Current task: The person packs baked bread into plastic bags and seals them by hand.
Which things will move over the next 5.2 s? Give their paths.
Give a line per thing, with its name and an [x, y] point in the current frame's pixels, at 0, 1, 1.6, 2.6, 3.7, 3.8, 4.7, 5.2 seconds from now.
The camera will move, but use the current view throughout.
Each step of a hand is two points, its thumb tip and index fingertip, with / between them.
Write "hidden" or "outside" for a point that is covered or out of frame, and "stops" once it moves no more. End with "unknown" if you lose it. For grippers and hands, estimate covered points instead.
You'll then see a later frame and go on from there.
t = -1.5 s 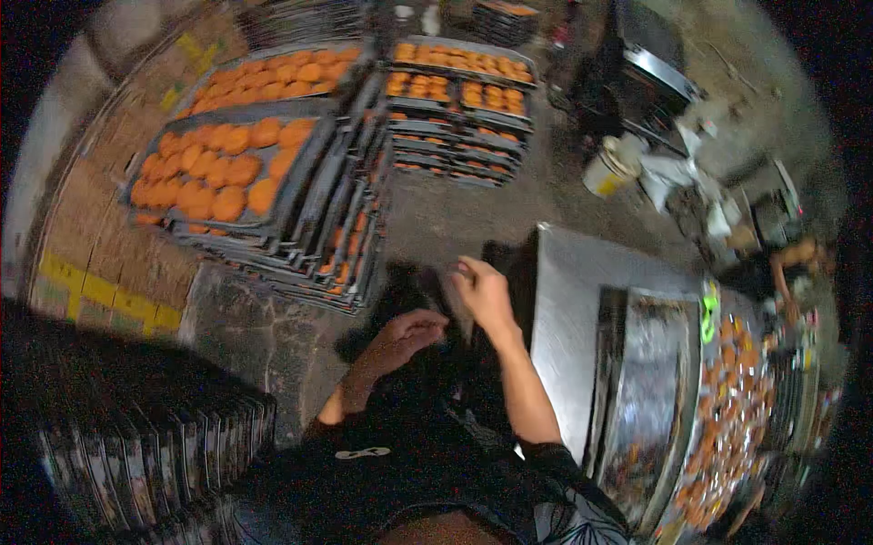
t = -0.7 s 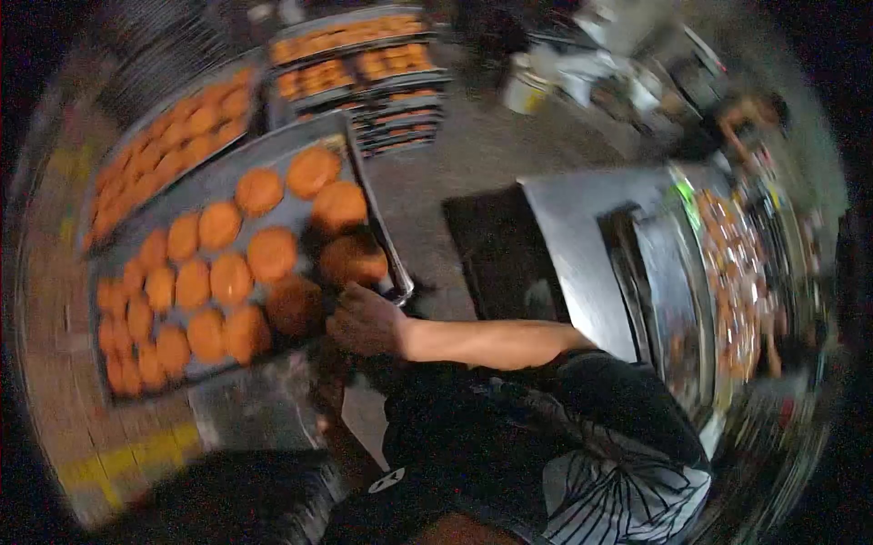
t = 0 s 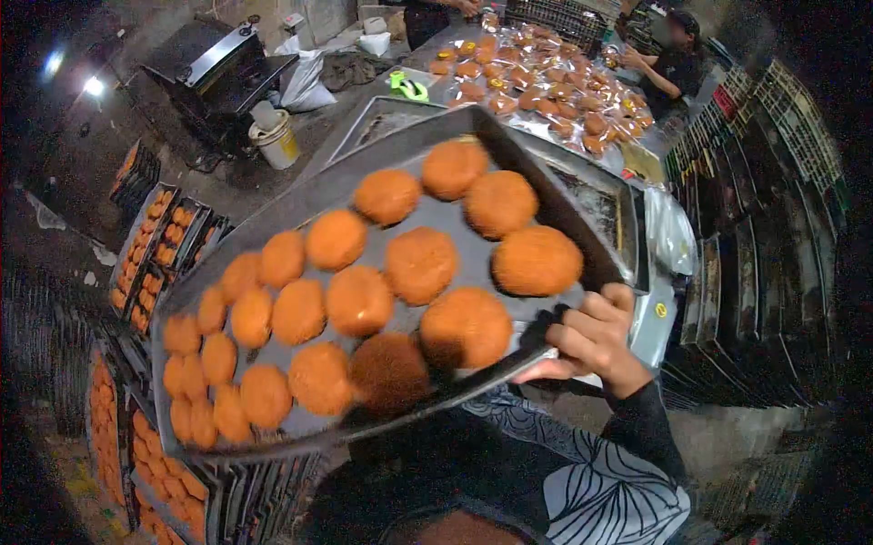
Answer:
metal baking tray of buns: [368, 293] [543, 203] [535, 196] [518, 201] stops
round golden bun: [265, 395] [521, 196] [507, 196] [507, 196] [507, 196] [507, 196] [507, 196] [428, 175]
round golden bun: [322, 379] [558, 217] [545, 212] stops
round golden bun: [389, 372] [590, 241] [579, 235] stops
round golden bun: [465, 328] [622, 257] [611, 250] stops
round golden bun: [536, 260] [654, 264] [643, 248] stops
round golden bun: [359, 300] [592, 211] [578, 202] stops
round golden bun: [420, 264] [622, 224] [609, 211] stops
round golden bun: [454, 168] [653, 208] [637, 194] stops
round golden bun: [501, 204] [657, 236] [643, 221] stops
clear plastic bag with yellow label: hidden [536, 297] [536, 297] [536, 301] [521, 271] [520, 269] [395, 190] [404, 172]
left hand: [390, 340]/[399, 332] [501, 303]/[491, 297] [502, 299]/[501, 278] [537, 341]/[536, 340] [507, 287]/[510, 283] [507, 284]/[511, 280] [390, 176]/[403, 179] [389, 165]/[393, 157]
right hand: [521, 372]/[567, 340] [631, 297]/[647, 302] [627, 275]/[632, 274] [546, 345]/[543, 344] [513, 299]/[512, 290] [518, 291]/[514, 283] [459, 194]/[461, 201] [423, 197]/[450, 148]

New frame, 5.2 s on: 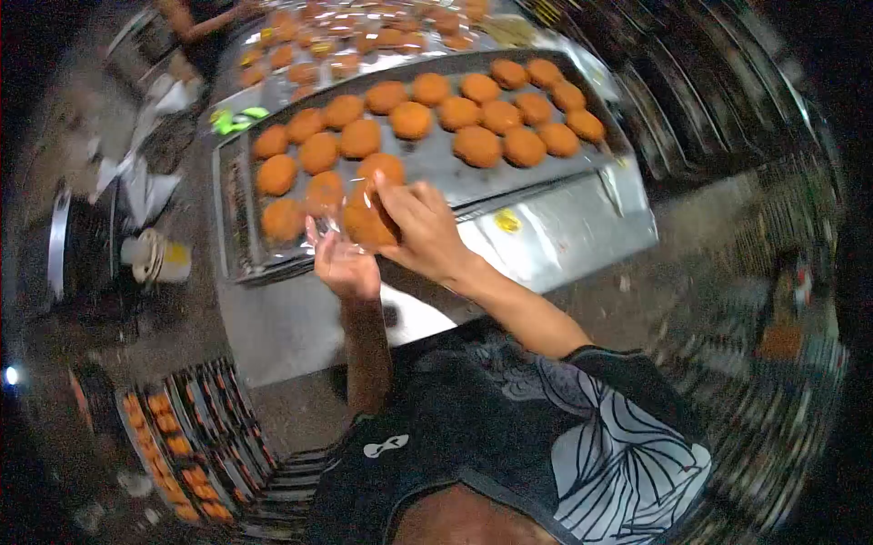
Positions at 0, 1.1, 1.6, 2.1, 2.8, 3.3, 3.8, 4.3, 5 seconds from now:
round golden bun: [522, 147] [522, 147] [522, 147] [522, 147] [522, 147] [440, 195] [478, 173] hidden hidden
round golden bun: [558, 139] [558, 139] [558, 139] [558, 139] [550, 116] [541, 117] stops
clear plastic bag with yellow label: hidden [525, 244] [530, 238] [531, 217] [408, 214] [367, 218] [495, 171] hidden hidden
clear plastic bag with yellow label: hidden hidden hidden hidden hidden hidden hidden [507, 238] [525, 235]
left hand: [315, 236]/[305, 219] [539, 260]/[540, 252] [551, 262]/[552, 259] [549, 242]/[551, 231] [404, 216]/[390, 198] [362, 223]/[344, 209] [536, 234]/[535, 221] [515, 253]/[513, 247] [535, 240]/[532, 241]
right hand: [388, 248]/[387, 178] [555, 275]/[552, 270] [554, 258]/[563, 266] [567, 207]/[544, 200] [537, 134]/[551, 113] [456, 203]/[463, 140] [523, 174]/[525, 148] [544, 271]/[539, 266] [546, 251]/[554, 253]

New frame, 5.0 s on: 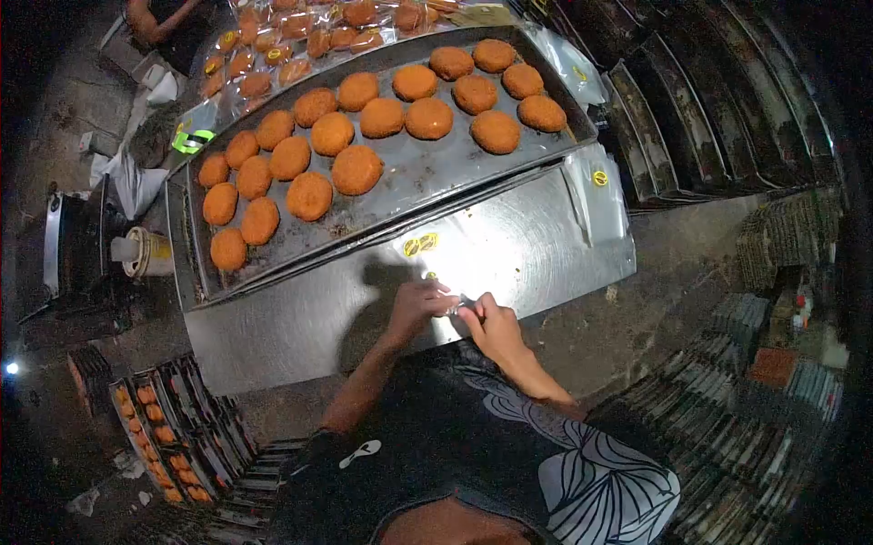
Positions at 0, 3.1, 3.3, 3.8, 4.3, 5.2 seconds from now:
round golden bun: [542, 113] [542, 113] [471, 131] [375, 271] [415, 188] hidden
clear plastic bag with yellow label: hidden [349, 223] [299, 263] [336, 251] [414, 188] hidden
left hand: [451, 297]/[452, 294] [355, 228]/[366, 222] [295, 270]/[299, 257] [325, 259]/[331, 227] [454, 303]/[453, 302] [477, 300]/[476, 295]
right hand: [464, 309]/[476, 309] [505, 155]/[502, 144] [478, 141]/[483, 120] [378, 290]/[418, 220] [403, 149]/[406, 130] [485, 300]/[488, 300]

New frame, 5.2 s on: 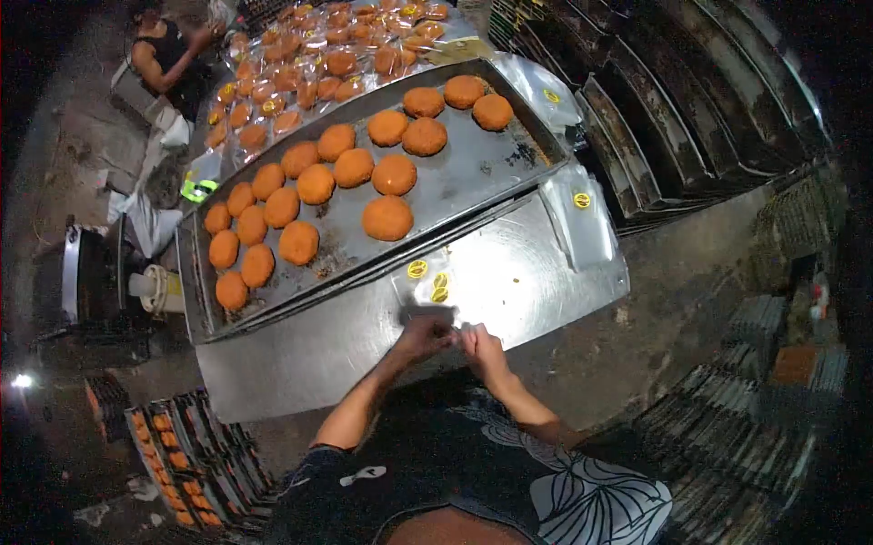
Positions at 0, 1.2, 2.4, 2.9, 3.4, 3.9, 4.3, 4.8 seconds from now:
round golden bun: [387, 218] [322, 292] hidden hidden hidden hidden hidden hidden
round golden bun: [394, 174] [394, 174] [394, 174] [337, 223] [337, 262] hidden hidden hidden
clear plastic bag with yellow label: [443, 311] [305, 279] hidden hidden hidden hidden hidden hidden
clear plastic bag with yellow label: hidden hidden [417, 257] [241, 345] [340, 262] hidden hidden hidden
clear plastic bag with yellow label: hidden hidden hidden hidden hidden [425, 289] [424, 301] [379, 214]
left hand: [450, 333]/[450, 328] [311, 291]/[340, 268] [439, 310]/[432, 298] [231, 346]/[233, 330] [360, 295]/[375, 281] [458, 288]/[451, 280] [433, 311]/[435, 307] [377, 268]/[369, 242]
right hand: [460, 334]/[465, 333] [336, 322]/[353, 263] [457, 278]/[434, 270] [341, 238]/[343, 221] [368, 287]/[371, 248] [458, 313]/[460, 310] [430, 330]/[435, 324] [407, 236]/[379, 229]

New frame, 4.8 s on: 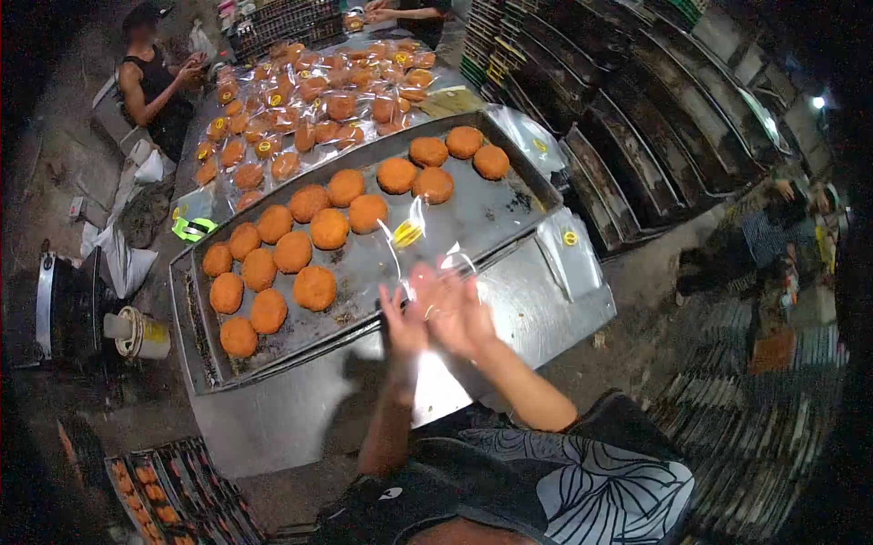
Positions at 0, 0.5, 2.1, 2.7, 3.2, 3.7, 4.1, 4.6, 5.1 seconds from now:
round golden bun: [432, 185] [421, 212] [356, 287] stops
round golden bun: [464, 142] [434, 172] [374, 203] hidden hidden hidden hidden hidden hidden
round golden bun: [491, 162] [491, 162] [491, 162] [491, 162] [491, 162] [431, 229] [373, 355] [386, 375] [335, 406]
clear plastic bag with yellow label: [423, 259] [318, 326] [378, 210] hidden hidden hidden hidden hidden hidden
clear plastic bag with yellow label: hidden hidden hidden [441, 336] [445, 288] [295, 337] [306, 321] [282, 339] [266, 347]
left hand: [417, 310]/[404, 286] [320, 317]/[305, 309] [432, 372]/[426, 354] [451, 361]/[441, 353] [437, 314]/[413, 297] [270, 343]/[276, 328] [332, 335]/[313, 308] [267, 339]/[272, 327] [289, 375]/[300, 339]
right hand: [460, 278]/[428, 272] [440, 190]/[439, 167] [357, 230]/[361, 217] [454, 366]/[456, 362] [479, 280]/[445, 265] [426, 236]/[433, 211] [375, 364]/[387, 313] [418, 359]/[376, 351] [361, 404]/[352, 367]

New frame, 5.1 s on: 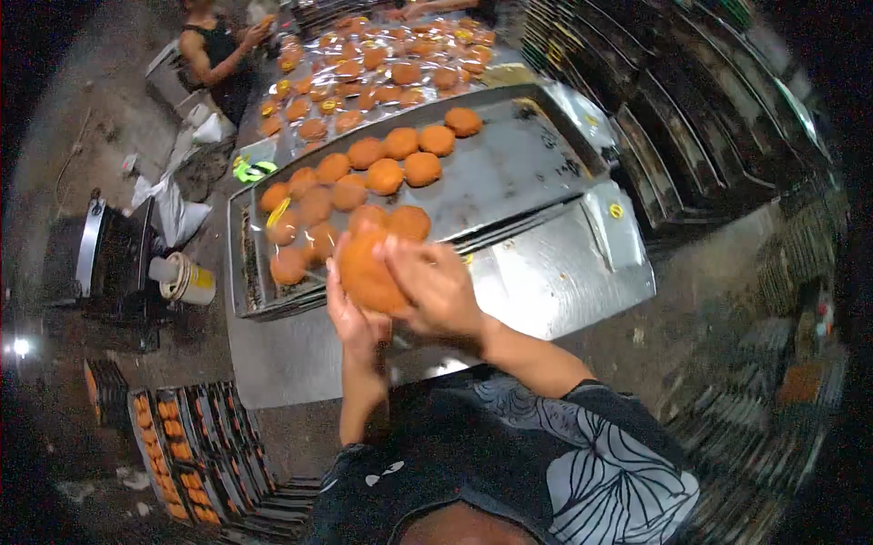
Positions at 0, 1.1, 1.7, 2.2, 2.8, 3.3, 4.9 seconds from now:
round golden bun: [408, 223] [408, 223] [408, 223] [408, 223] [408, 223] [408, 223] [339, 278]
round golden bun: [371, 270] [460, 217] hidden hidden hidden hidden hidden
clear plastic bag with yellow label: [316, 238] [460, 217] hidden hidden hidden hidden hidden
clear plastic bag with yellow label: hidden hidden [478, 313] [484, 283] [454, 309] [415, 282] [299, 304]
left hand: [333, 265]/[349, 238] [481, 312]/[473, 295] [468, 307]/[470, 305] [486, 302]/[487, 300] [471, 322]/[469, 321] [450, 305]/[445, 296] [325, 314]/[302, 301]
right hand: [396, 297]/[393, 244] [472, 181]/[468, 192] [495, 337]/[492, 327] [494, 310]/[497, 312] [480, 312]/[493, 322] [449, 266]/[433, 264] [340, 316]/[341, 256]

